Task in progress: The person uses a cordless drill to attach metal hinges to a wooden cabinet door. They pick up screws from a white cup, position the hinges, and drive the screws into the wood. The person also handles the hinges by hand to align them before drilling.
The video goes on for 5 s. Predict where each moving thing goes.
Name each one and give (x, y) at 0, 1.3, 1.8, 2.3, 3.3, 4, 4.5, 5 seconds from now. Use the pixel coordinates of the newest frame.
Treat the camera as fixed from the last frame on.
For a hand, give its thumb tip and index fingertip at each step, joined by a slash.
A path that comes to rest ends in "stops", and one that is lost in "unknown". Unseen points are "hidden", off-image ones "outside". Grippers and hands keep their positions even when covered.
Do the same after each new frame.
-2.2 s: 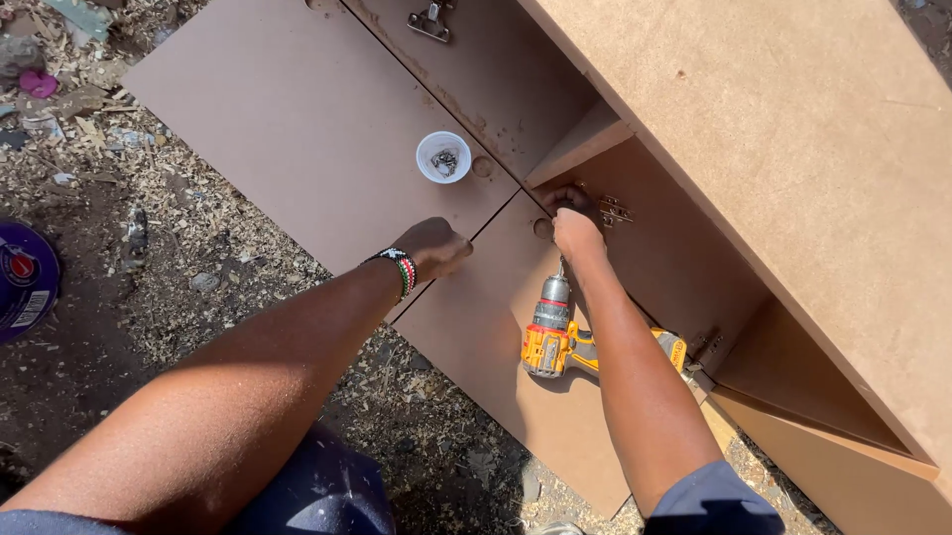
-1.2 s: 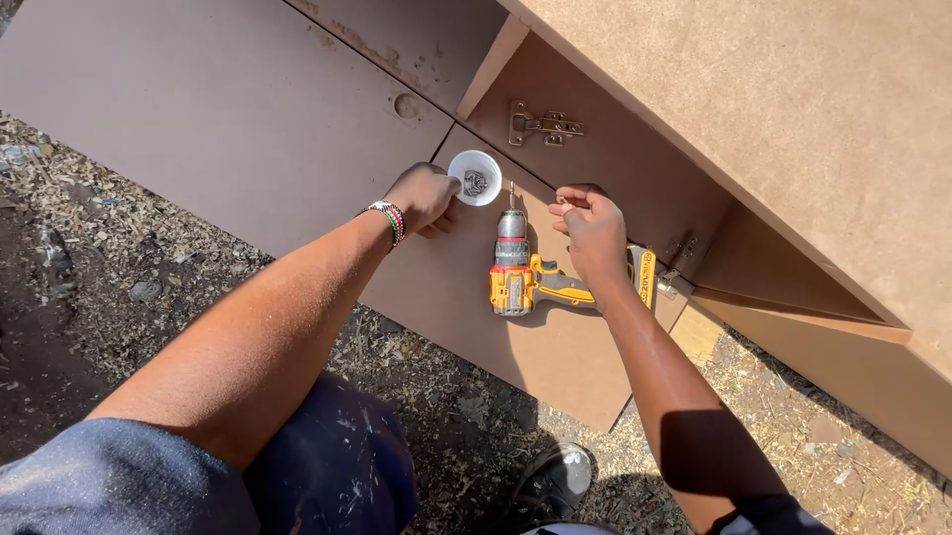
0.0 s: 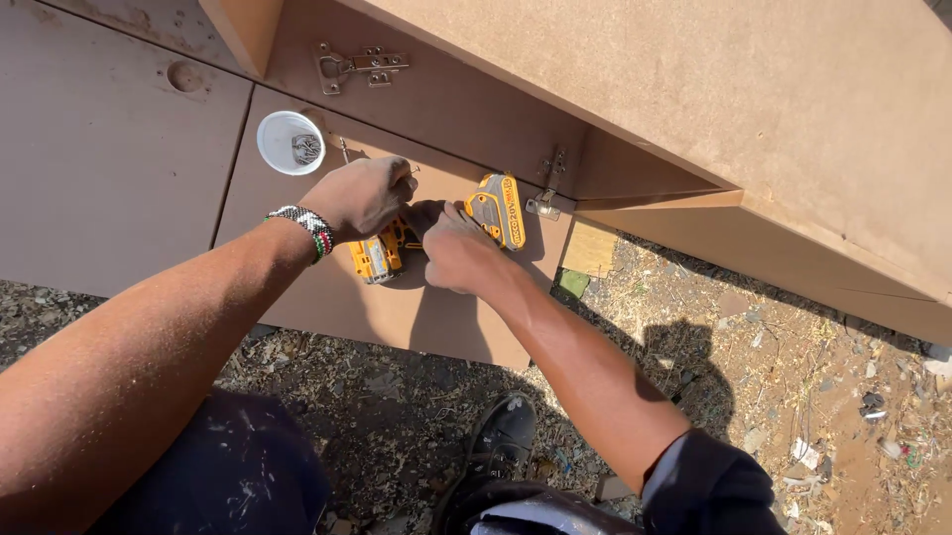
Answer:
yellow cordless drill: (424, 235) (611, 232) (610, 229) (610, 230) (622, 229) (624, 231) (626, 233) (616, 223)
left hand: (417, 182)/(402, 196) (535, 198)/(527, 205) (525, 192)/(520, 196) (527, 190)/(525, 194) (562, 170)/(552, 153) (558, 166)/(549, 156) (557, 163)/(546, 146) (549, 137)/(552, 130)
right hand: (429, 259)/(426, 232) (593, 226)/(593, 242) (591, 227)/(591, 242) (593, 229)/(590, 243) (596, 230)/(594, 239) (593, 229)/(596, 235) (591, 227)/(597, 232) (585, 213)/(588, 217)

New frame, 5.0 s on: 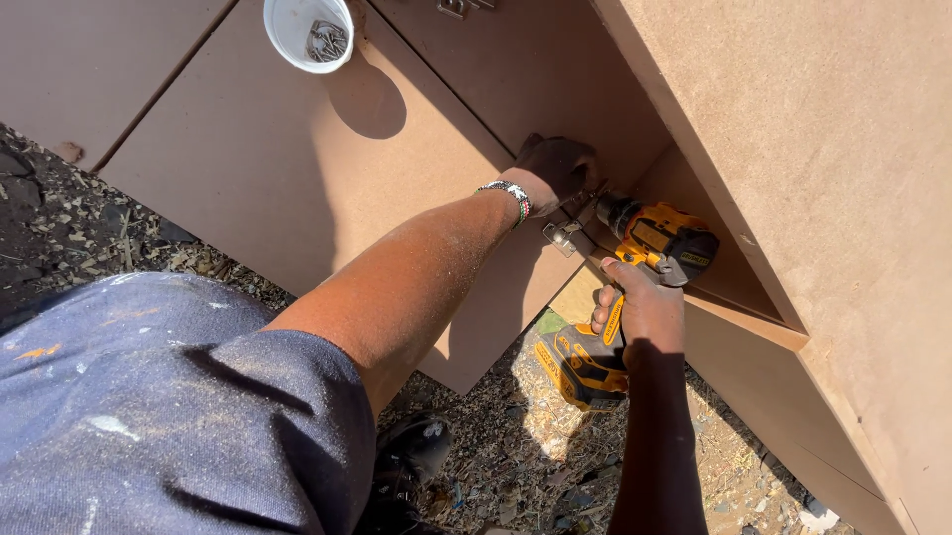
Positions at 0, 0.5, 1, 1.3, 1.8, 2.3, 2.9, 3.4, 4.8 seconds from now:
yellow cordless drill: (625, 288) (624, 287) (611, 296) (617, 295) (624, 296) (627, 298) (575, 269) (506, 247) (607, 331)
left hand: (594, 164)/(599, 157) (601, 177)/(591, 156) (597, 195)/(594, 166) (594, 191)/(592, 162) (590, 190)/(590, 172) (595, 190)/(587, 173) (519, 157)/(492, 151) (300, 3)/(318, 17) (537, 247)/(541, 240)
right hand: (600, 266)/(600, 270) (599, 264)/(599, 279) (582, 270)/(583, 301) (592, 267)/(595, 305) (595, 268)/(603, 308) (598, 266)/(602, 297) (545, 245)/(545, 268) (475, 212)/(488, 224) (590, 304)/(589, 311)

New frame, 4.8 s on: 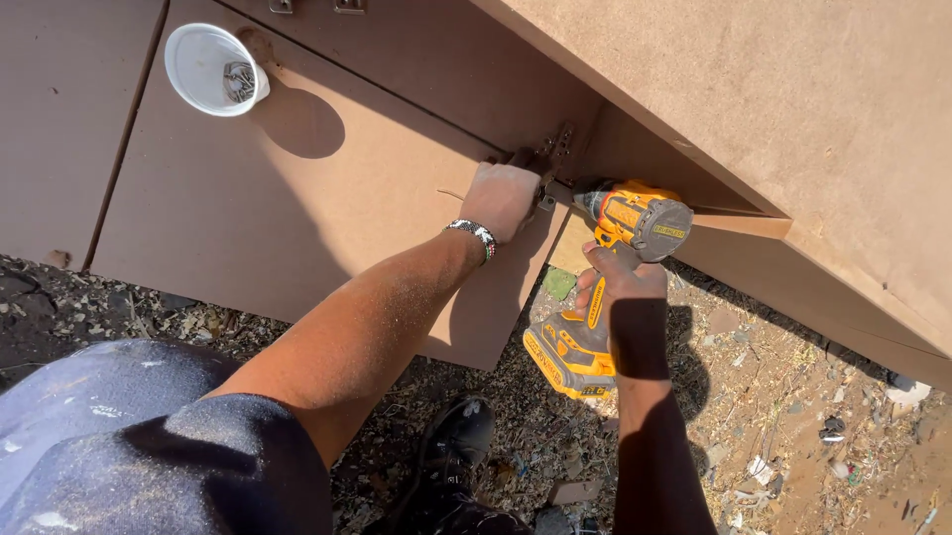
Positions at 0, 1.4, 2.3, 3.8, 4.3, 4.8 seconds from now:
yellow cordless drill: (610, 270) (600, 252) (618, 253) (393, 238) (388, 261) (400, 260)
left hand: (525, 208)/(527, 200) (534, 193)/(529, 196) (560, 175)/(565, 152) (237, 71)/(255, 70) (339, 188)/(334, 195) (416, 206)/(400, 217)
right hand: (584, 249)/(587, 256) (586, 227)/(588, 242) (595, 230)/(599, 259) (421, 253)/(441, 219) (417, 280)/(423, 240) (568, 221)/(569, 212)

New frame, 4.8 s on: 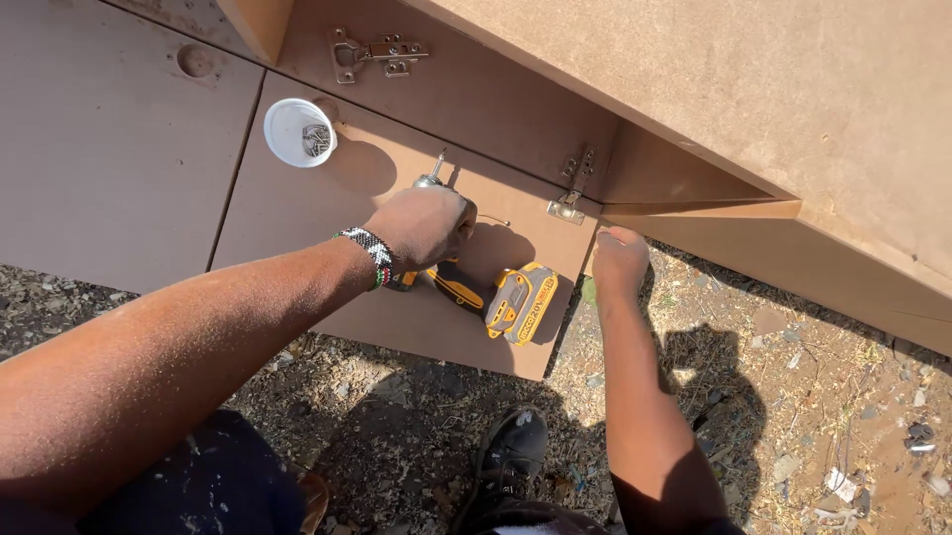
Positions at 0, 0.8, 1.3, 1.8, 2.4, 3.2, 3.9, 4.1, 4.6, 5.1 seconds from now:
yellow cordless drill: (458, 282) (458, 282) (458, 282) (458, 282) (467, 267) (660, 297) (655, 279) (650, 278) (641, 265) (651, 275)
brown fibreboard cabinet door: (402, 230) (418, 229) (419, 230) (422, 237) (393, 238) stops
left hand: (464, 229)/(451, 240) (561, 219)/(561, 220) (582, 223)/(571, 217) (561, 214)/(559, 213) (493, 134)/(490, 134) (559, 238)/(565, 222) (570, 226)/(579, 221) stops
right hand: (601, 235)/(601, 227) (583, 223)/(592, 214) (583, 226)/(584, 216) (582, 238)/(575, 216) (433, 290)/(447, 252) (639, 295)/(638, 307) (630, 275)/(629, 296) (629, 275)/(630, 295) (637, 270)/(641, 284) (644, 282)/(651, 299)

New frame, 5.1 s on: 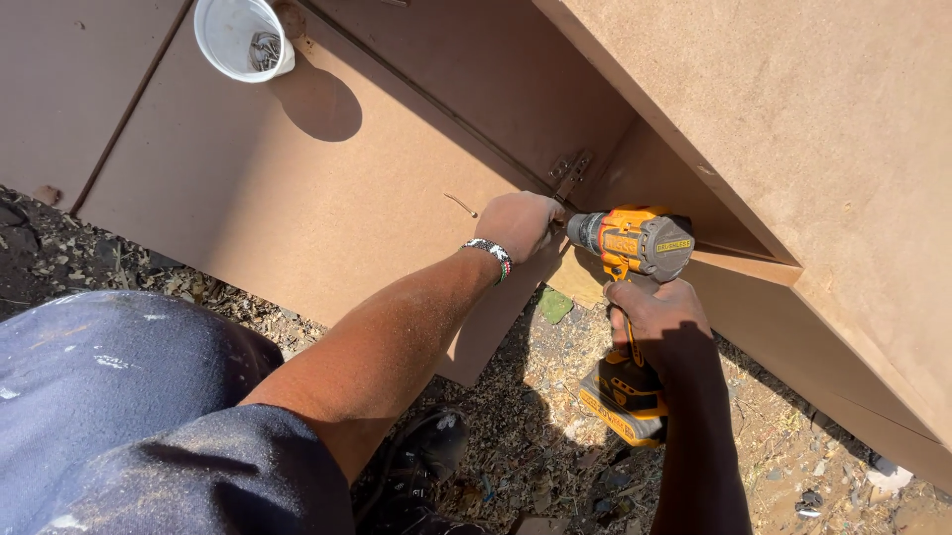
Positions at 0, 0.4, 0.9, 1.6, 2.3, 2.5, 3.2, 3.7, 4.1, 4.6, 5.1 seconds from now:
yellow cordless drill: (628, 303) (585, 334) (467, 335) (403, 257) (394, 271) stops
metal cabinet hinge: (568, 181) (568, 181) (568, 181) (568, 181) (568, 181) (569, 181) (423, 187) (409, 221) (241, 403) outside outside
left hand: (547, 233)/(556, 229) (526, 212)/(535, 214) (422, 184)/(425, 181) (344, 109)/(344, 111) (363, 116)/(370, 106) (399, 180)/(417, 170) (456, 129)/(444, 154) (366, 199)/(402, 229) (241, 448)/(267, 413) outside outside
right hand: (611, 304)/(612, 324) (566, 350)/(568, 336) (467, 385)/(475, 322) (404, 284)/(400, 221) (474, 200)/(481, 201) (528, 199)/(532, 183) (438, 201)/(440, 186) (413, 195)/(475, 233) (271, 380)/(315, 307) outside/(8, 468) outside

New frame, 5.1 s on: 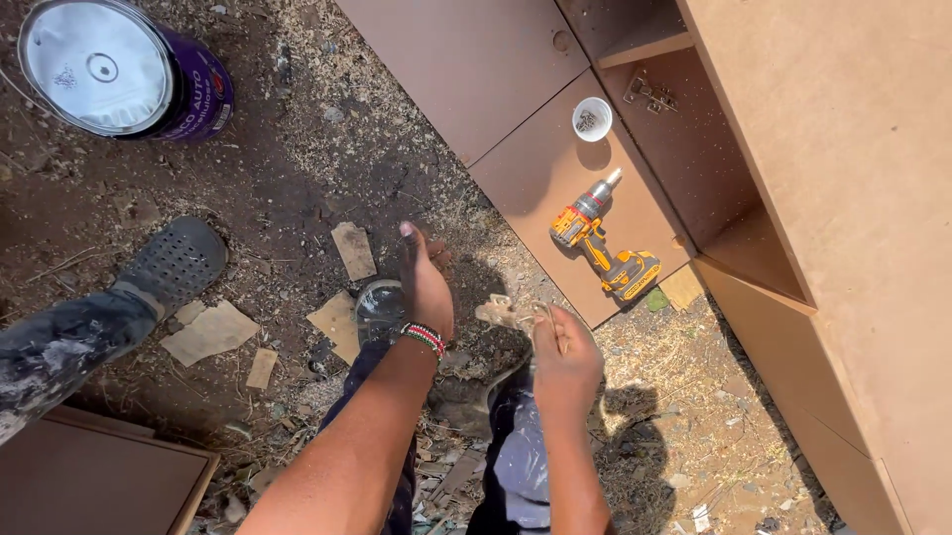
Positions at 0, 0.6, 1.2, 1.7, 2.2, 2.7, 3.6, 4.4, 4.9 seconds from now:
metal cabinet hinge: (510, 312) (609, 348) (680, 351) (627, 299) (692, 223) (665, 218) (673, 204) (692, 239) (690, 239)
left hand: (408, 222)/(433, 229) (606, 314)/(594, 338) (642, 322)/(640, 349) (634, 304)/(622, 304) (697, 223)/(685, 193) (654, 196)/(655, 202) (669, 194)/(677, 188) (680, 220)/(683, 226) (672, 228)/(682, 223)
right hand: (531, 325)/(532, 309) (615, 341)/(601, 339) (674, 357)/(670, 319) (643, 298)/(633, 292) (696, 232)/(696, 231) (698, 245)/(708, 212) (769, 224)/(751, 217) (728, 246)/(735, 238) (737, 252)/(739, 237)

